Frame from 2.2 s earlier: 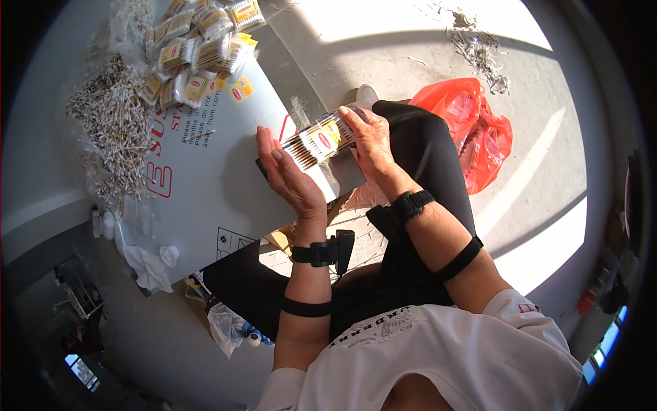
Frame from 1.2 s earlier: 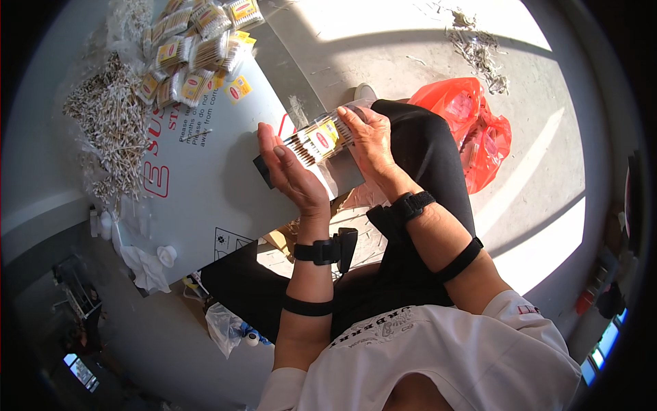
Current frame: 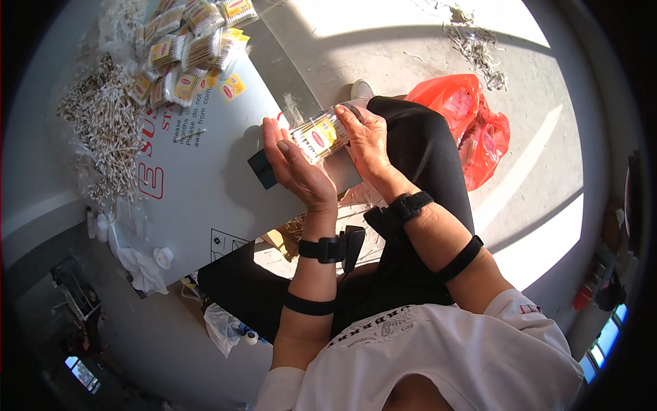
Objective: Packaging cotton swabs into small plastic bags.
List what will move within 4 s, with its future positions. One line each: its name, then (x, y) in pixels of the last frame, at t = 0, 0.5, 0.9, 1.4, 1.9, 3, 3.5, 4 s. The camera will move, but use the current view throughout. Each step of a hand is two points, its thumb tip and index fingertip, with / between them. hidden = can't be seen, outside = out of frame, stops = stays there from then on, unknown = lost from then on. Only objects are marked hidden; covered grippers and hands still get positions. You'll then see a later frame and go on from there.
left hand: (279, 140)/(267, 122) (281, 137)/(270, 118) (345, 140)/(306, 108) (346, 149)/(312, 109) (341, 153)/(309, 110) (328, 156)/(303, 111) (334, 155)/(302, 111) (272, 139)/(253, 120)
right hand: (336, 108)/(331, 115) (336, 109)/(332, 116) (343, 105)/(337, 118) (328, 115)/(329, 119) (342, 122)/(340, 128) (321, 137)/(323, 126) (340, 110)/(335, 126) (330, 109)/(321, 120)

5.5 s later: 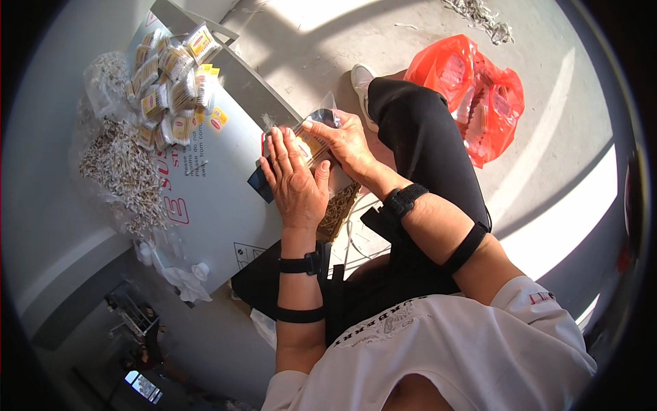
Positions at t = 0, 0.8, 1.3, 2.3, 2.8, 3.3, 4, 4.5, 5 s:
left hand: (327, 161)/(284, 129) (326, 160)/(285, 129) (273, 159)/(267, 148) (327, 163)/(286, 129) unknown
right hand: (304, 124)/(308, 128) (311, 136)/(311, 131) (309, 136)/(311, 132) (329, 108)/(337, 131) (328, 126)/(338, 140) (310, 108)/(312, 117) (330, 151)/(297, 125) (325, 149)/(296, 127) (320, 156)/(292, 135)

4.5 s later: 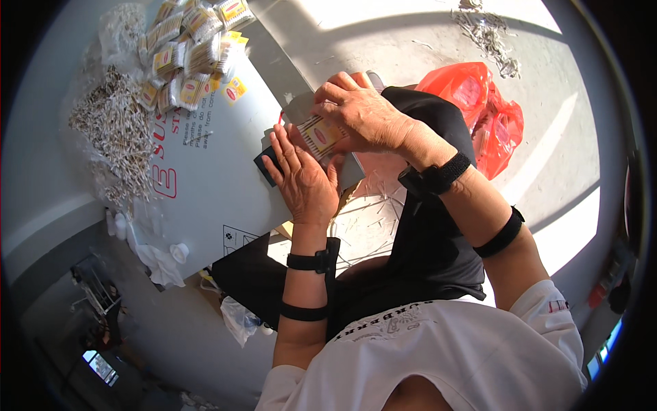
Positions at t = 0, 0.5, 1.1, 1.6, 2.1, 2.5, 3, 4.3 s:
clear swab bag with yellow label: (321, 135) (317, 136) (326, 130) (334, 126) (333, 125) (335, 124) (325, 132) (357, 114)
right hand: (338, 142)/(315, 113) (332, 147)/(309, 121) (352, 94)/(362, 63) (346, 121)/(349, 73) (348, 111)/(348, 103) (353, 107)/(356, 79) (337, 148)/(317, 111) (275, 150)/(276, 138)

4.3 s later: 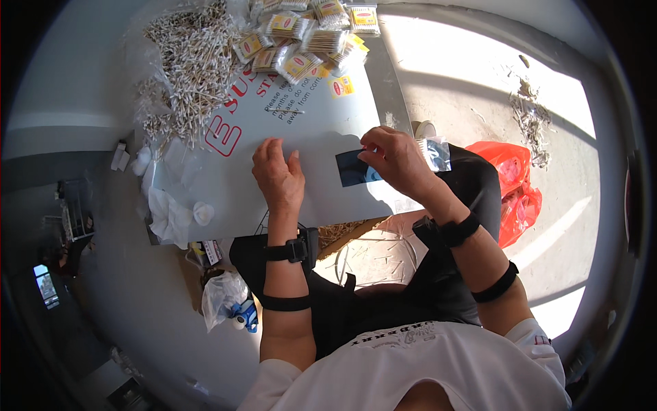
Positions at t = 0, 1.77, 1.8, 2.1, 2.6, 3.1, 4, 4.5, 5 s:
bunch of cotton swabs: hidden (295, 134) (295, 136) (302, 145) (303, 146) (304, 150) (315, 165) (315, 167) (322, 164)
left hand: (295, 155)/(280, 139) (301, 178)/(292, 161) (303, 182)/(293, 165) (293, 197)/(270, 178) (303, 180)/(295, 161) (302, 165)/(291, 151) (309, 173)/(297, 159) (309, 176)/(302, 169) (323, 169)/(301, 140)
right hand: (362, 156)/(367, 147) (306, 131)/(307, 126) (308, 140)/(308, 135) (322, 150)/(321, 139) (323, 178)/(322, 171) (321, 157)/(318, 149) (314, 142)/(318, 134) (312, 141)/(319, 137) (301, 130)/(303, 122)

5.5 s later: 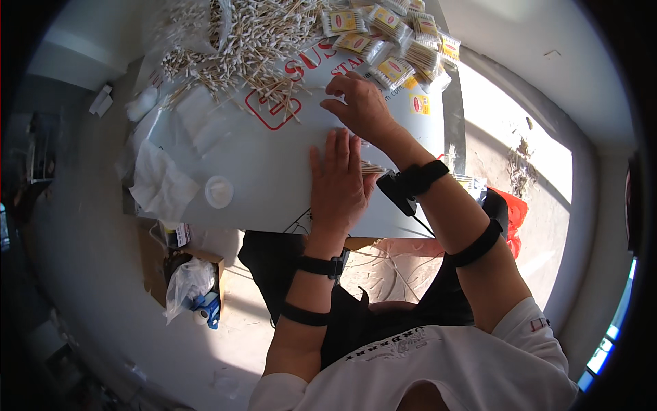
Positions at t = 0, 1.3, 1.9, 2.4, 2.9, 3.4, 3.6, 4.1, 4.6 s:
left hand: (372, 174)/(355, 136) (377, 177)/(353, 134) (388, 177)/(367, 132) (354, 150)/(337, 119) (338, 163)/(327, 135) (330, 167)/(330, 156) (341, 176)/(340, 172) (334, 225)/(339, 215) (365, 148)/(353, 124)
right hand: (325, 104)/(330, 94) (364, 143)/(367, 142) (407, 174)/(406, 157) (404, 165)/(402, 143) (375, 204)/(382, 197) (383, 189)/(389, 172) (374, 178)/(378, 173) (389, 170)/(391, 160) (415, 158)/(410, 141)

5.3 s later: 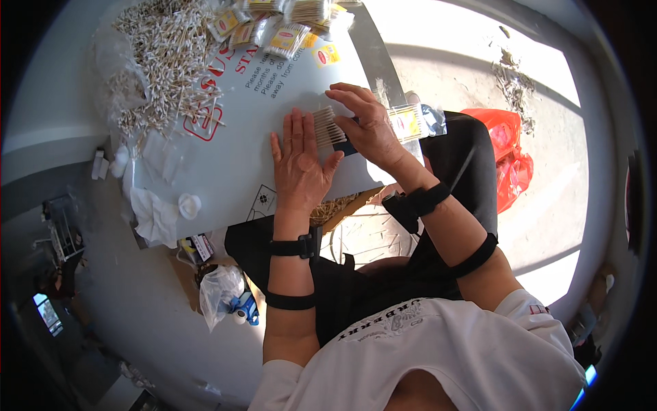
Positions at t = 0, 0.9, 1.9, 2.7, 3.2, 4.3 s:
right hand: (340, 117)/(327, 93) (339, 137)/(340, 132) (338, 133)/(335, 122) (343, 142)/(343, 139) (343, 146)/(344, 142) (340, 132)/(338, 129)

